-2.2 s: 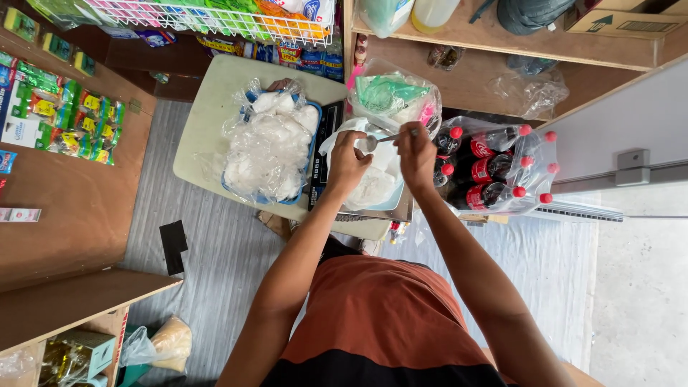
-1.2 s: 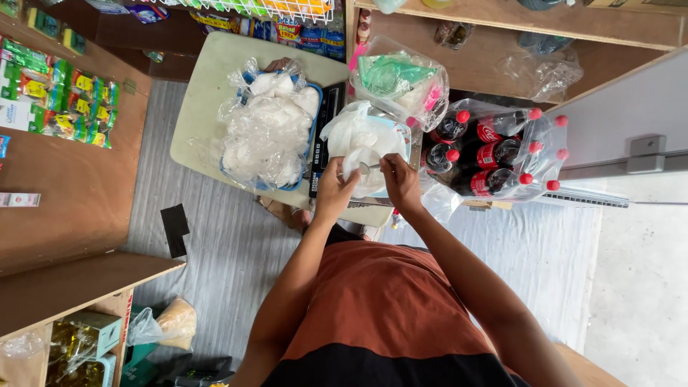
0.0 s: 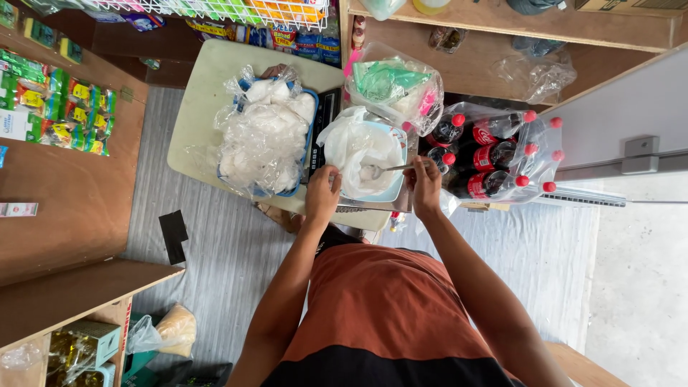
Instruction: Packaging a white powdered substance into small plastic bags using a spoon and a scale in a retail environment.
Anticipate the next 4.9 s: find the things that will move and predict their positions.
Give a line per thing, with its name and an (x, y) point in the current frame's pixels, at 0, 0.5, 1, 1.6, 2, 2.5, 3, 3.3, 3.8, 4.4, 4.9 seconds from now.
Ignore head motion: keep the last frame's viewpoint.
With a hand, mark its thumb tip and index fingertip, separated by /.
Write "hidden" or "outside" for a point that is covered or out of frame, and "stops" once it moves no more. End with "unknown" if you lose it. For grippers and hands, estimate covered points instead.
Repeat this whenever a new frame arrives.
metal spoon: (391, 169) (405, 137) (370, 134) (376, 169) (374, 168) (371, 170) (381, 163) (396, 158) (392, 117) (381, 132) (370, 169)
small clear plastic bag: (340, 178) (347, 140) (348, 135) (349, 172) (346, 169) (348, 165) (344, 164) (344, 162) (356, 131) (353, 132) (346, 167)
left hand: (340, 175)/(336, 172) (352, 129)/(343, 131) (349, 127)/(345, 129) (356, 170)/(348, 174) (352, 164)/(349, 165) (354, 159)/(350, 162) (351, 156)/(347, 158) (349, 153)/(344, 160) (347, 123)/(345, 135) (350, 122)/(346, 124) (354, 166)/(347, 164)
right hand: (418, 158)/(412, 163) (445, 126)/(438, 133) (374, 142)/(376, 139) (387, 165)/(389, 164) (383, 160)/(384, 161) (382, 161)/(382, 164) (408, 150)/(402, 156) (424, 146)/(418, 153) (421, 101)/(413, 110) (394, 136)/(395, 135) (381, 165)/(382, 164)

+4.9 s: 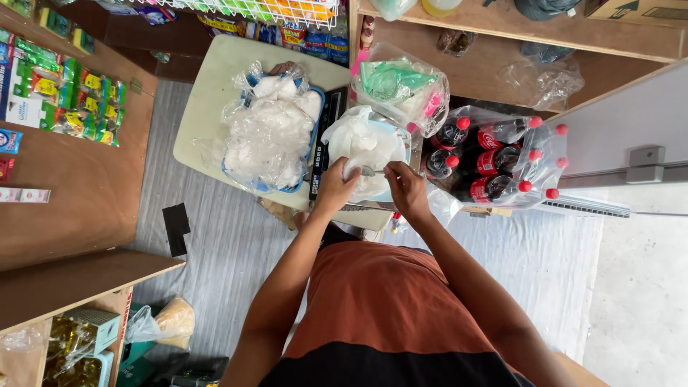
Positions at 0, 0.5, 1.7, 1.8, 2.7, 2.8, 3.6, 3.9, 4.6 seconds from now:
metal spoon: (377, 172) (391, 169) (411, 125) (400, 120) (390, 170) (394, 166) (400, 170) stops
small clear plastic bag: (353, 169) (360, 168) (365, 134) (366, 133) (364, 131) (365, 133) (376, 126) (384, 125) (390, 113)
white plastic bag of powder: (362, 152) (368, 155) (376, 166) stops
left hand: (361, 168)/(354, 166) (367, 165)/(362, 164) (360, 124)/(352, 128) (360, 125)/(357, 126) (362, 123)/(359, 124) (362, 125)/(358, 126) (372, 115)/(370, 114) (386, 112)/(385, 112) (371, 134)/(373, 95)
right hand: (388, 169)/(389, 167) (398, 169)/(400, 167) (442, 114)/(434, 122) (429, 106)/(421, 113) (404, 161)/(405, 164) (409, 158)/(411, 161) (407, 145)/(413, 138) (394, 120)/(389, 126) (415, 103)/(420, 101)

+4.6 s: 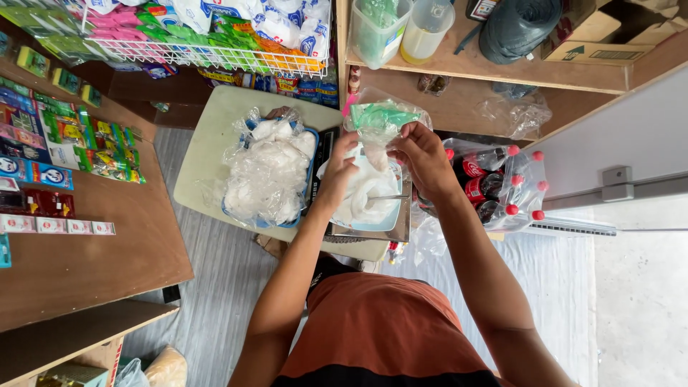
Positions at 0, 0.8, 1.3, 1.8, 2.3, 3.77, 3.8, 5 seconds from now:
small clear plastic bag: (375, 148) (373, 160) (374, 160) (372, 158) (371, 162) (372, 167) (372, 167) (354, 194)
white plastic bag of powder: (363, 196) (363, 196) (363, 196) (363, 196) (363, 196) (363, 196) (363, 196) (364, 178)
left hand: (359, 169)/(358, 133) (369, 173)/(374, 160) (373, 175)/(374, 166) (372, 178)/(371, 175) (384, 177)/(386, 169) (368, 163)/(359, 160) (367, 164)/(359, 160) (358, 192)/(357, 190)
right hand: (397, 139)/(401, 137) (405, 136)/(412, 133) (371, 160)/(365, 150) (370, 155)/(360, 152) (369, 147)/(356, 138) (380, 157)/(378, 158) (379, 157)/(378, 159) (392, 192)/(393, 188)

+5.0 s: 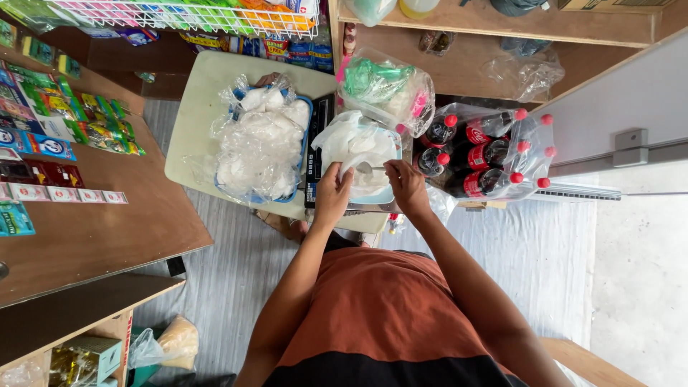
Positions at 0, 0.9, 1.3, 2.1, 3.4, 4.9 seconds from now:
metal spoon: (375, 169) (398, 165) (411, 150) (388, 128) (381, 173) (384, 173)
small clear plastic bag: (347, 171) (350, 166) (350, 146) (364, 140) (351, 111) (369, 115)
white plastic bag of powder: (357, 154) (361, 154) (364, 168) stops
left hand: (352, 169)/(350, 167) (359, 161)/(355, 171) (355, 140)/(346, 140) (361, 137)/(358, 140) (345, 88)/(351, 95) (364, 96)/(367, 101)
right hand: (388, 169)/(388, 164) (425, 156)/(416, 162) (444, 138)/(433, 147) (414, 117)/(406, 121) (394, 161)/(403, 154) (409, 125)/(406, 109)

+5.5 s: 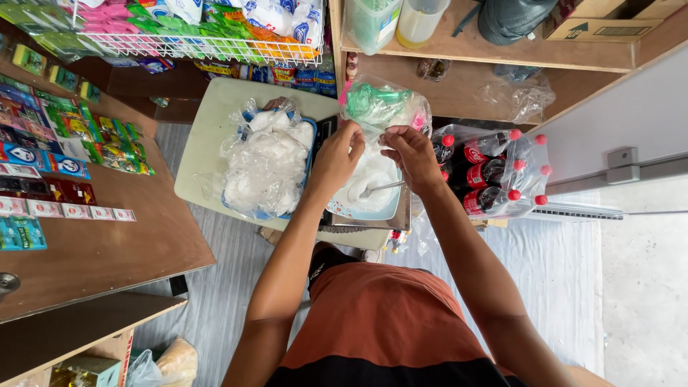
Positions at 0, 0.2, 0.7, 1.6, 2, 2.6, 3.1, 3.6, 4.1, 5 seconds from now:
metal spoon: (384, 187) (384, 187) (384, 187) (384, 187) (384, 187) (385, 186) (372, 189) (380, 192) (399, 184) (377, 135)
small clear plastic bag: (371, 148) (372, 146) (363, 152) (364, 156) (368, 156) (350, 164) (342, 195) (348, 198) (349, 190) (369, 146)
white plastic bag of powder: (365, 183) (365, 183) (365, 183) (365, 183) (365, 183) (365, 183) (356, 171) stops
left hand: (363, 139)/(358, 134) (361, 136)/(360, 138) (351, 154)/(348, 151) (359, 169)/(353, 150) (354, 159)/(357, 156) (360, 162)/(343, 152) (347, 191)/(345, 197) (352, 198)/(350, 193) (357, 187)/(349, 190) (360, 132)/(356, 133)
right hand: (392, 134)/(388, 132) (391, 134)/(388, 132) (379, 143)/(375, 140) (378, 151)/(376, 148) (376, 157)/(375, 148) (401, 172)/(407, 164) (388, 183)/(385, 184) (393, 186)/(392, 187) (426, 174)/(417, 180) (381, 138)/(382, 133)

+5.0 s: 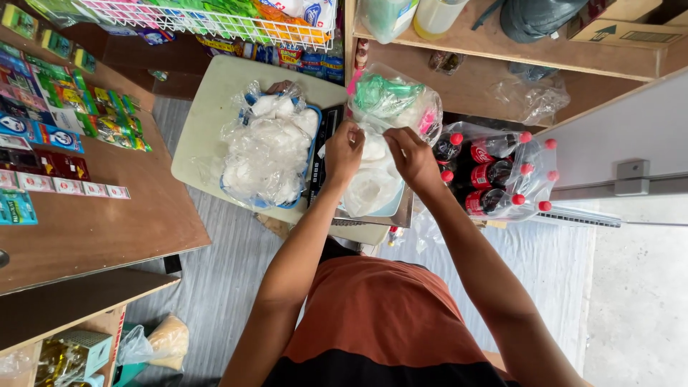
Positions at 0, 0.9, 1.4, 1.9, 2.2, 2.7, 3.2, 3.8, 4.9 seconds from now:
metal spoon: (381, 137) (384, 197) (364, 184) (388, 185) stops
small clear plastic bag: (371, 145) (332, 132) (282, 156) (270, 173) (199, 129) (221, 97) (222, 107) (227, 112) hidden
white plastic bag of powder: (369, 184) (369, 184) (369, 184) (369, 184) (369, 184) (369, 184) (369, 184) (369, 184) (368, 150)
left hand: (363, 130)/(358, 131) (324, 120)/(324, 119) (272, 154)/(272, 155) (243, 160)/(242, 158) (182, 112)/(188, 113) (210, 83)/(213, 84) (214, 94)/(215, 97) (227, 109)/(219, 94) (375, 163)/(368, 160)
right hand: (385, 141)/(386, 135) (406, 183)/(401, 183) (362, 180)/(382, 155) (273, 194)/(280, 186) (247, 171)/(252, 136) (268, 149)/(274, 135) (274, 151)/(281, 138) (271, 147)/(275, 139) (393, 177)/(399, 175)

